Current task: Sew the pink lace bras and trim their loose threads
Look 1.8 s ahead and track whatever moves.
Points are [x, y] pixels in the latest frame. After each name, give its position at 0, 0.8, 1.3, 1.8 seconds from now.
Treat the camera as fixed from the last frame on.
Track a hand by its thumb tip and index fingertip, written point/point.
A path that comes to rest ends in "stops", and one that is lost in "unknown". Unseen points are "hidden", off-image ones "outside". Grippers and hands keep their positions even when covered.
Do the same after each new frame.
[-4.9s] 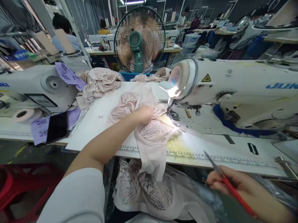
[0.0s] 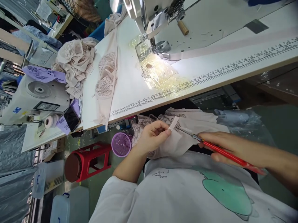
scissors with red and yellow handles: [205, 143] [198, 142] [201, 129] [187, 132]
left hand: [174, 130]/[168, 134] [177, 130]/[167, 132] [181, 132]/[172, 135] [182, 135]/[177, 139]
right hand: [204, 152]/[211, 151] [193, 152]/[210, 150] [188, 142]/[205, 138] [179, 136]/[200, 137]

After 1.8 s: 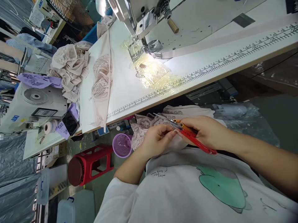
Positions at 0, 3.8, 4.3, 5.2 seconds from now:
scissors with red and yellow handles: [183, 129] hidden [201, 136] [179, 125]
pink lace bra: [175, 140] [160, 146] [165, 142] [164, 147]
left hand: [177, 132]/[174, 136] [149, 137]/[145, 130] [147, 137]/[139, 124] [160, 136]/[156, 119]

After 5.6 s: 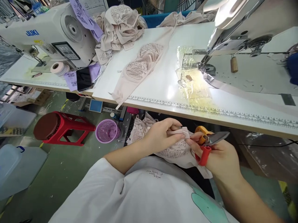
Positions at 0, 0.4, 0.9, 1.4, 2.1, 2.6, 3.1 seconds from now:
scissors with red and yellow handles: [206, 142] [210, 142] [212, 154] [210, 156] [209, 155] [212, 151] [193, 152]
pink lace bra: [178, 151] [178, 151] [179, 151] [180, 151] [180, 152] [182, 150] [170, 149]
left hand: [185, 136]/[181, 129] [196, 140]/[181, 138] [192, 144]/[177, 141] [189, 143]/[179, 142] [193, 146]/[177, 141] [193, 141]/[175, 137] [182, 139]/[164, 135]
right hand: [182, 141]/[189, 142] [185, 142]/[191, 142] [208, 163]/[213, 164] [201, 165]/[217, 166] [201, 159]/[218, 166] [198, 154]/[212, 155] [185, 150]/[184, 148]

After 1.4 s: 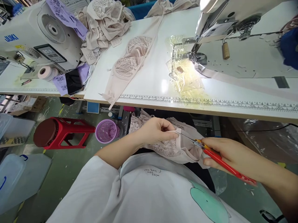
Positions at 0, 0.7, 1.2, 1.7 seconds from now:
scissors with red and yellow handles: [205, 148] [203, 147] [206, 143] [188, 146]
pink lace bra: [173, 147] [173, 148] [174, 147] [165, 145]
left hand: [182, 138]/[172, 138] [185, 142]/[170, 138] [184, 137]/[167, 134] [173, 135]/[157, 133]
right hand: [197, 158]/[213, 157] [196, 153]/[213, 157] [192, 148]/[207, 147] [181, 145]/[180, 143]

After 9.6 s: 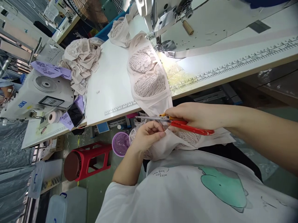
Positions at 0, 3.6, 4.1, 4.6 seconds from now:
scissors with red and yellow handles: [171, 121] [181, 136] [190, 136] [198, 128]
pink lace bra: [172, 138] [169, 148] [165, 144] [176, 145]
left hand: [167, 134]/[161, 133] [171, 138]/[170, 141] [145, 134]/[153, 130] [179, 131]/[179, 107]
right hand: [169, 129]/[180, 123] [182, 137]/[196, 137] [183, 138]/[201, 137] unknown

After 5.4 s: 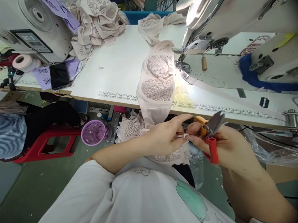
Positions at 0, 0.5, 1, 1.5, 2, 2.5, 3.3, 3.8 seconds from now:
scissors with red and yellow handles: [210, 132] [207, 128] [194, 150] [193, 149] [189, 149] [186, 149] stops
pink lace bra: [172, 152] [170, 151] [164, 148] [162, 148] [160, 148] [161, 148] [162, 146] [160, 144]
left hand: [183, 139]/[191, 117] [189, 138]/[177, 140] [182, 137]/[167, 135] [181, 137]/[168, 135] [178, 137]/[167, 134] [178, 138]/[165, 134] [179, 137]/[164, 136] [170, 129]/[161, 130]
right hand: [185, 137]/[190, 136] [183, 132]/[188, 130] [190, 157]/[194, 158] [184, 156]/[195, 156] [181, 152]/[192, 158] [176, 151]/[190, 158] [178, 149]/[192, 156] [172, 144]/[186, 148]

